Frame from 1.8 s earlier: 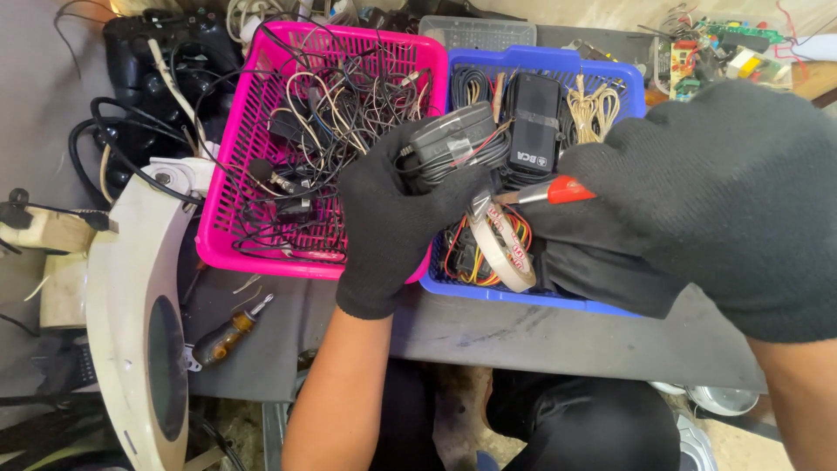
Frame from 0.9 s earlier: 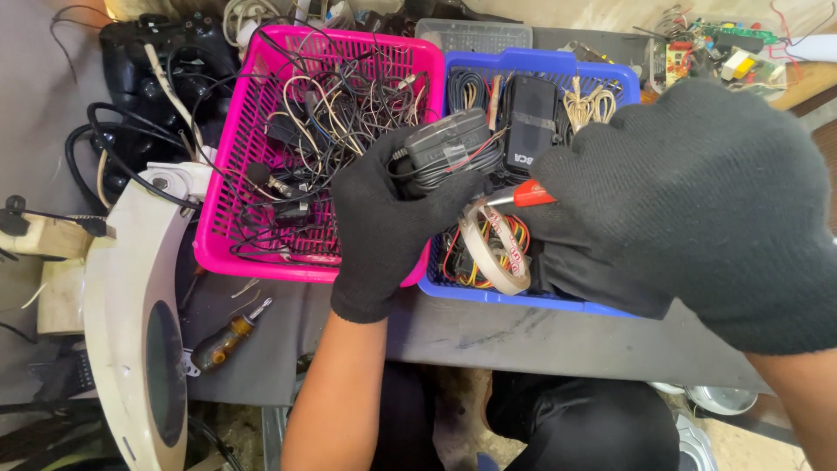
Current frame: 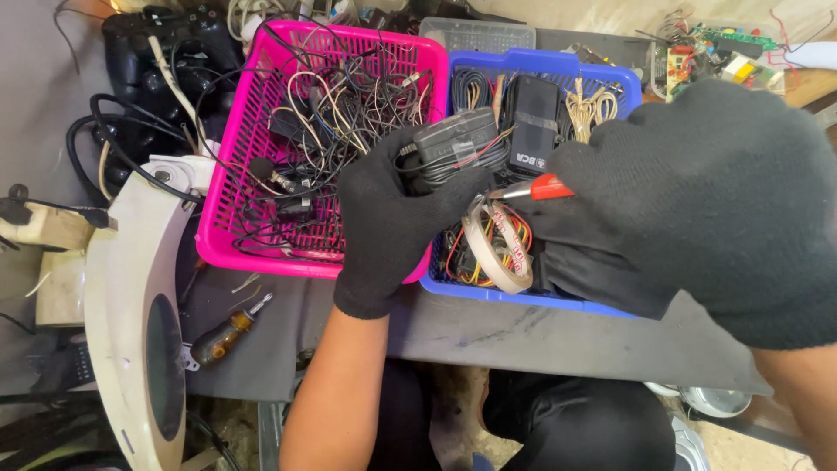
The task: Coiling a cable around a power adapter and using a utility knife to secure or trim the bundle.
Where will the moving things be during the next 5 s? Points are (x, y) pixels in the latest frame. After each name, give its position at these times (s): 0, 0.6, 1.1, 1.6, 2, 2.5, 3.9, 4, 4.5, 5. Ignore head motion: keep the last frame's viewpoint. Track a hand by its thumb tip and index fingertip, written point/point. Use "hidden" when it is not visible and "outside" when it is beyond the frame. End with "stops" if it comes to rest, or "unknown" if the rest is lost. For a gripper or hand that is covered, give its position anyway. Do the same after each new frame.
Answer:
black power adapter with coiled cable: (456, 147) (456, 148) (460, 147) (446, 136) (438, 133) (431, 129) (438, 133) stops
red utility knife: (548, 188) (537, 193) (548, 189) (527, 208) (539, 223) (560, 231) (591, 186) (597, 186) (695, 198) (694, 209)
roll of clear tape: (497, 247) (500, 248) (502, 247) (488, 253) (495, 248) (501, 229) (476, 245) stops
left hand: (483, 172)/(451, 148) (487, 170)/(453, 151) (485, 173)/(454, 152) (471, 156)/(446, 140) (468, 153)/(438, 140) stops
right hand: (564, 160)/(623, 193) (553, 174)/(615, 202) (537, 178)/(621, 192) (471, 218)/(529, 240) (485, 229)/(469, 219) (516, 229)/(534, 252) (599, 230)/(551, 197) (555, 250)/(553, 205) (694, 204)/(682, 190) (689, 184)/(687, 214)

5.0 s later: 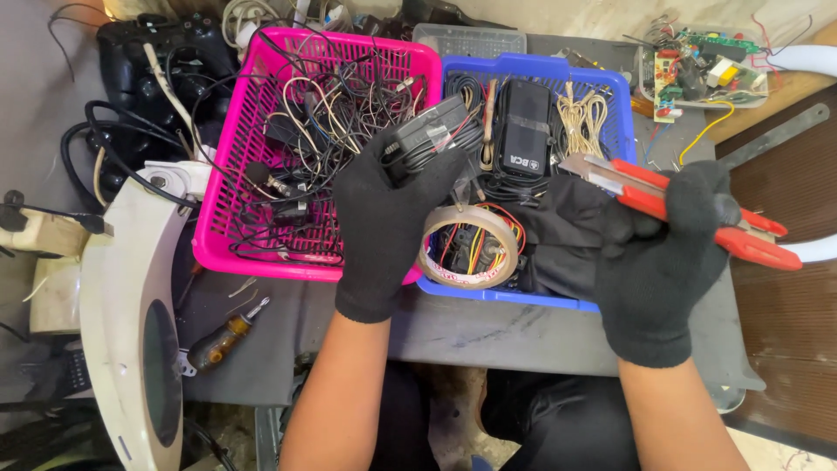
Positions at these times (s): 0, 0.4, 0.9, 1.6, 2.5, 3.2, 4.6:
black power adapter with coiled cable: (434, 135) (439, 138) (446, 138) (450, 145) stops
red utility knife: (680, 211) (643, 245) (633, 202) (642, 193) (666, 187) (655, 204) (700, 197)
left hand: (457, 155)/(447, 147) (466, 157)/(452, 149) (466, 161)/(450, 158) (467, 167)/(450, 157) (468, 163)/(450, 167) (473, 165)/(450, 155) (477, 162)/(451, 147)
right hand: (675, 186)/(674, 215) (558, 217)/(583, 200) (561, 222)/(523, 194) (531, 204)/(510, 193) (553, 193)/(528, 183) (537, 222)/(521, 200) (574, 190)/(569, 185)

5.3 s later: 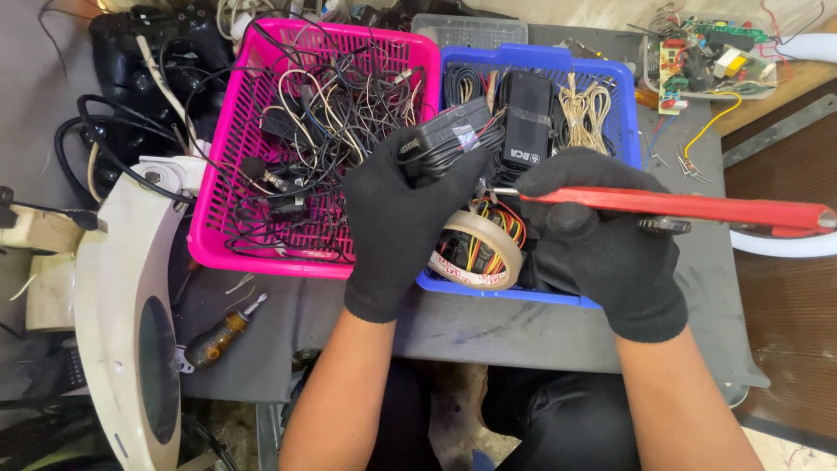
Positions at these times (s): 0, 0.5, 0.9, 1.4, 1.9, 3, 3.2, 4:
black power adapter with coiled cable: (454, 136) (451, 139) (455, 139) (448, 137) (439, 132) (413, 130) stops
red utility knife: (667, 207) (664, 223) (702, 208) (594, 208) (609, 176) stops
left hand: (479, 157)/(447, 143) (477, 159)/(447, 143) (479, 161)/(446, 152) (473, 155)/(449, 159) (468, 149)/(443, 153) (445, 145)/(411, 128) (449, 145)/(409, 137) (450, 144)/(417, 136)
right hand: (560, 206)/(529, 188) (525, 217)/(506, 191) (589, 198)/(561, 182) (630, 171)/(597, 148) (468, 241)/(472, 211) (500, 221)/(500, 159) (486, 221)/(511, 182) (471, 192)/(474, 220)

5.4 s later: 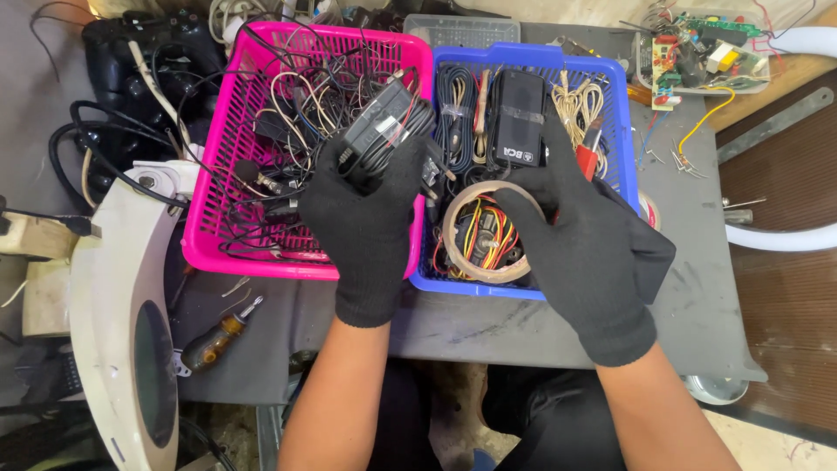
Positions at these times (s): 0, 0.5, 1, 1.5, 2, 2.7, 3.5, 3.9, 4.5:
black power adapter with coiled cable: (386, 128) (395, 135) (399, 142) (406, 139) (411, 141) (422, 143) (427, 145) (436, 151) (441, 146)
left hand: (415, 139)/(386, 137) (424, 153)/(392, 138) (439, 159)/(390, 140) (446, 158)/(405, 144) (437, 158)/(408, 140) (440, 157)/(423, 144) (445, 163)/(427, 146) (458, 172)/(436, 147) (463, 163)/(436, 142)
right hand: (508, 195)/(548, 112) (475, 204)/(455, 194) (459, 192)/(440, 193) (460, 188)/(468, 245) (462, 197)/(462, 223) (463, 163)/(467, 94) (452, 173)/(464, 98) (463, 188)/(467, 103) (467, 184)/(476, 102)

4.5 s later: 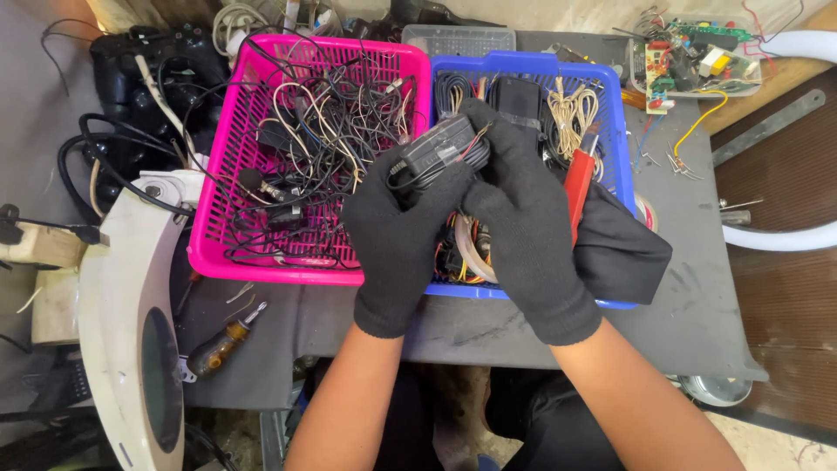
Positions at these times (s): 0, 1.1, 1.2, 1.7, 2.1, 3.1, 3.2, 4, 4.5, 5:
black power adapter with coiled cable: (439, 153) (444, 155) (448, 157) (445, 157) (453, 163) (482, 176) (483, 181) (481, 189) (479, 184) (511, 154)
left hand: (461, 169)/(435, 149) (462, 167)/(441, 147) (467, 169)/(445, 154) (462, 169)/(451, 154) (478, 177)/(460, 152) (464, 183)/(470, 172) (463, 189)/(469, 179) (468, 201)/(466, 189) (472, 202)/(465, 179) (493, 201)/(478, 151)
right hand: (465, 190)/(473, 110) (467, 207)/(479, 116) (474, 220)/(480, 118) (474, 208)/(490, 125) (490, 210)/(498, 121) (531, 192)/(520, 142) (527, 195)/(520, 148) (503, 197)/(511, 152) (500, 187)/(506, 139) (547, 160)/(509, 132)

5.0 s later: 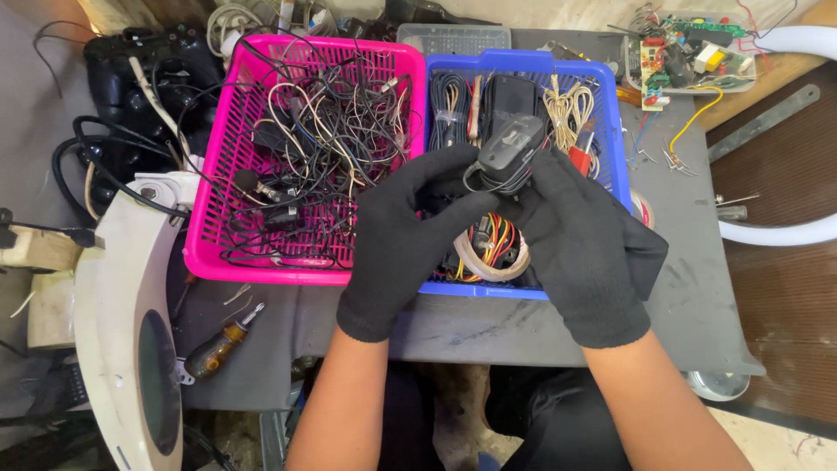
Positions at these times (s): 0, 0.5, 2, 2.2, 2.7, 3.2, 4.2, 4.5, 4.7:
black power adapter with coiled cable: (507, 153) (509, 157) (495, 168) (498, 168) (492, 172) (497, 174) (488, 183) (478, 187) (474, 197)
left hand: (489, 200)/(475, 150) (472, 187)/(465, 151) (499, 198)/(443, 112) (497, 195)/(495, 163) (497, 188)/(459, 110) (495, 190)/(494, 160) (465, 189)/(470, 155) (458, 194)/(445, 172) (462, 211)/(457, 128)
right hand: (543, 159)/(505, 131) (521, 178)/(499, 140) (501, 183)/(504, 140) (501, 182)/(506, 133) (500, 197)/(504, 146) (501, 200)/(498, 156) (511, 191)/(500, 140) (501, 187)/(509, 133) (503, 188)/(498, 154)

